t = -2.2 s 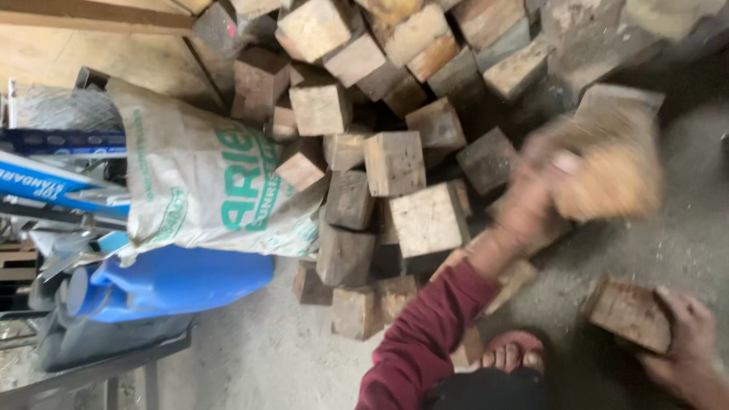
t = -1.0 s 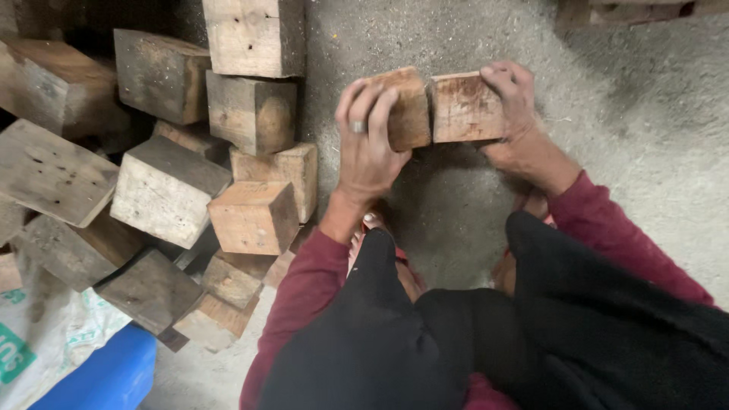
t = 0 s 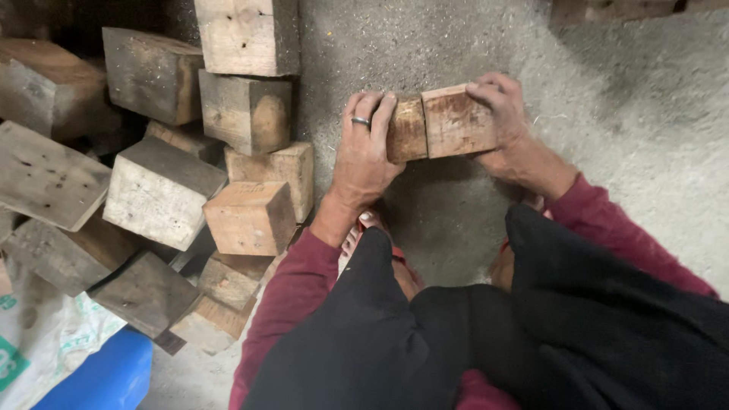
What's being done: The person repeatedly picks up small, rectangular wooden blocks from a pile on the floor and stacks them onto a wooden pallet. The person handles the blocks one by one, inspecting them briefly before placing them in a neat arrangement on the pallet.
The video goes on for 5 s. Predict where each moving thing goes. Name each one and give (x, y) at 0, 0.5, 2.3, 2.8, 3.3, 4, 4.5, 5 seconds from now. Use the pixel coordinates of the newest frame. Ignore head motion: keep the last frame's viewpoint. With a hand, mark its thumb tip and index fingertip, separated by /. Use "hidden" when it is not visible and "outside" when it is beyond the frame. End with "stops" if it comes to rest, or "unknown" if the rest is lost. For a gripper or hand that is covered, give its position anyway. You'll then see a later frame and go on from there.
rough golden-brown wooden block: (406, 128) (409, 124) outside hidden hidden hidden hidden hidden
reddish stained wooden block: (458, 121) (464, 122) (527, 112) (448, 131) (207, 31) outside hidden hidden
light orange wooden block: (251, 216) (251, 216) (251, 216) (251, 216) (251, 216) (251, 216) (243, 243) (43, 180)
left hand: (403, 153)/(394, 93) (407, 153)/(399, 89) outside (419, 168)/(445, 98) (241, 71)/(132, 0) outside (272, 247)/(245, 182) (151, 178)/(17, 159)
right hand: (464, 149)/(474, 90) (481, 151)/(480, 89) (512, 150)/(548, 82) (436, 162)/(456, 88) (383, 171)/(367, 120) (374, 156)/(361, 122) (350, 179)/(312, 149) (226, 211)/(158, 152)

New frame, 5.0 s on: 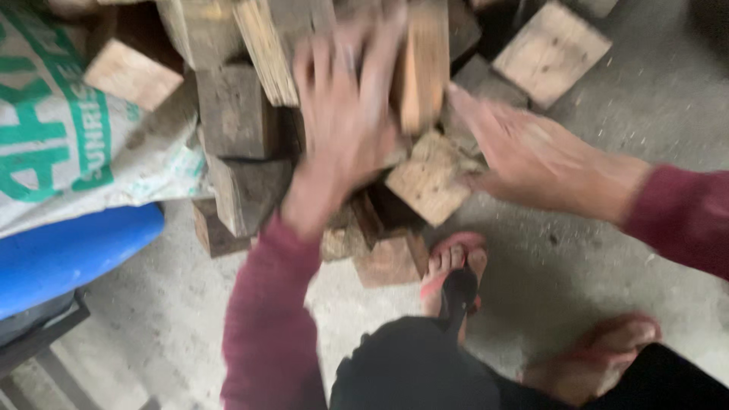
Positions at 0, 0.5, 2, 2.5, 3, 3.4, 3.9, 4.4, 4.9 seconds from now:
light orange wooden block: (421, 63) (510, 20) stops
tan wooden block with nail holes: (433, 177) (433, 177) (467, 117) hidden hidden hidden hidden hidden hidden
dark-stained wooden block with orange side: (347, 231) (347, 231) (347, 231) (356, 220) (314, 162) (286, 128) (369, 195) (364, 168) (393, 155)
smooth reddish-brown wooden block: (390, 259) (390, 259) (390, 259) (382, 261) (421, 204) (441, 32) (413, 68) stops
left hand: (408, 109)/(384, 22) (390, 182)/(362, 101) (353, 79)/(295, 30) (370, 249)/(341, 184) (308, 208)/(239, 154) (270, 202)/(284, 150) (346, 248)/(372, 206) (322, 170)/(275, 143) (380, 173)/(347, 150)
right hand: (453, 183)/(449, 96) (440, 227)/(460, 160) (481, 161)/(480, 139) (404, 291)/(380, 238) (436, 239)/(432, 170) (454, 121)/(472, 57) (448, 147)/(438, 104) (411, 195)/(432, 174) (426, 176)/(451, 191)

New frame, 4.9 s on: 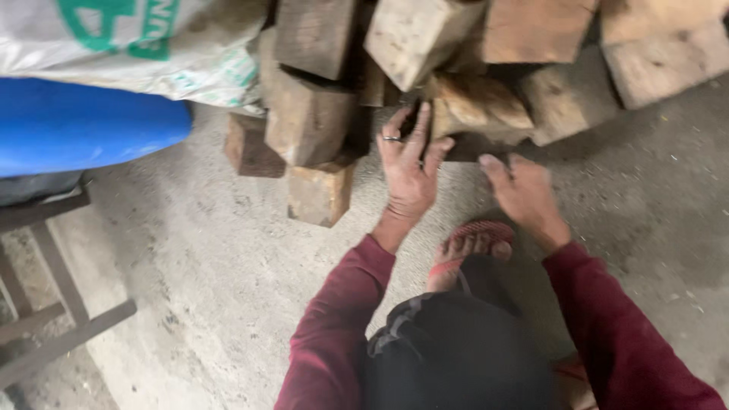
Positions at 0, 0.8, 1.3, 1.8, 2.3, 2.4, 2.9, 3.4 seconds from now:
dark-stained wooden block with orange side: (478, 114) (433, 126) stops
pale yellow wooden block: (319, 194) (402, 177) outside (322, 28) stops
grey-brown wooden block: (309, 118) (309, 118) (309, 118) (376, 148) (467, 114) (475, 117) (503, 119) (503, 137)
pale wooden block with dark sides: hidden (319, 176) (319, 176) (319, 176) (320, 148) (323, 152) (324, 158) (362, 167)
left hand: (448, 134)/(425, 99) (398, 207)/(338, 156) (319, 37)/outside (384, 189)/(331, 142) (365, 186)/(302, 139) (355, 187)/(291, 146) (316, 160)/(288, 171) (340, 196)/(350, 177)
right hand: (486, 154)/(501, 178) (457, 178)/(463, 161) (469, 175)/(467, 155) (449, 191)/(453, 146) (514, 127)/(520, 98) (515, 122)/(523, 102) (544, 138)/(567, 119) (474, 176)/(476, 162)

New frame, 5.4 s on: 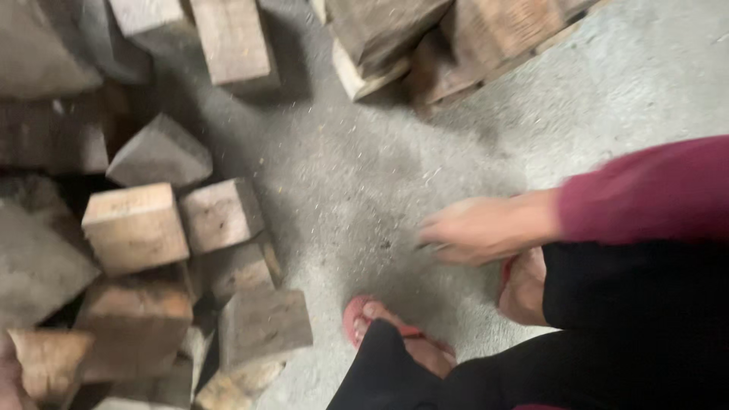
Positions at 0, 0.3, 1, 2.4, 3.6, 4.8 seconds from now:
right hand: (442, 259)/(421, 248) (506, 152)/(490, 139) outside outside unknown

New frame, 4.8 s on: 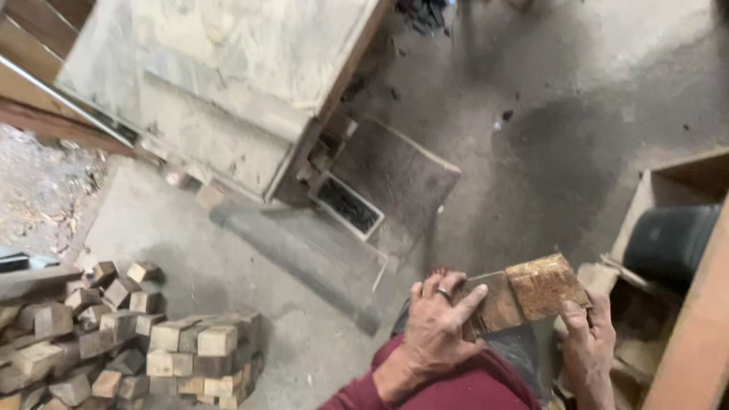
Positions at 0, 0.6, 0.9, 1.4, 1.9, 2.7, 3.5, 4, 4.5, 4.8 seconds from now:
row of brown wooden blocks: (515, 296) (561, 66) outside outside outside outside outside outside outside outside
left hand: (478, 341)/(480, 285) (560, 90)/(539, 49) outside outside outside outside (161, 26)/outside (150, 18)/outside (134, 3)/outside outside
right hand: (566, 300)/(568, 284) (602, 45)/(597, 39) outside outside outside outside outside outside outside outside/(208, 4)

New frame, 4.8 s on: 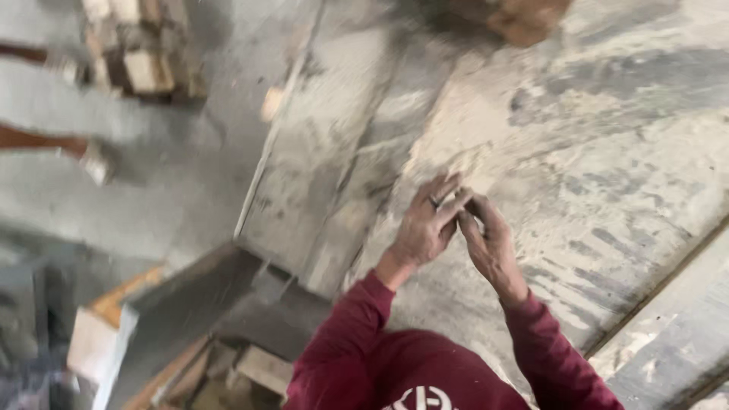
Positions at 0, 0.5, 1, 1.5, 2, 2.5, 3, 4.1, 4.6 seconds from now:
row of dark, orange and tan wooden blocks: hidden hidden hidden hidden hidden hidden hidden (64, 31) (96, 45)
left hand: (456, 217)/(469, 193) (412, 383)/(398, 354) outside outside outside (34, 389)/(21, 371) outside (62, 36)/(57, 21) (94, 14)/(100, 10)
right hand: (464, 214)/(465, 193) (415, 365)/(407, 340) outside outside outside outside outside (78, 79)/(88, 83) (115, 85)/(125, 87)

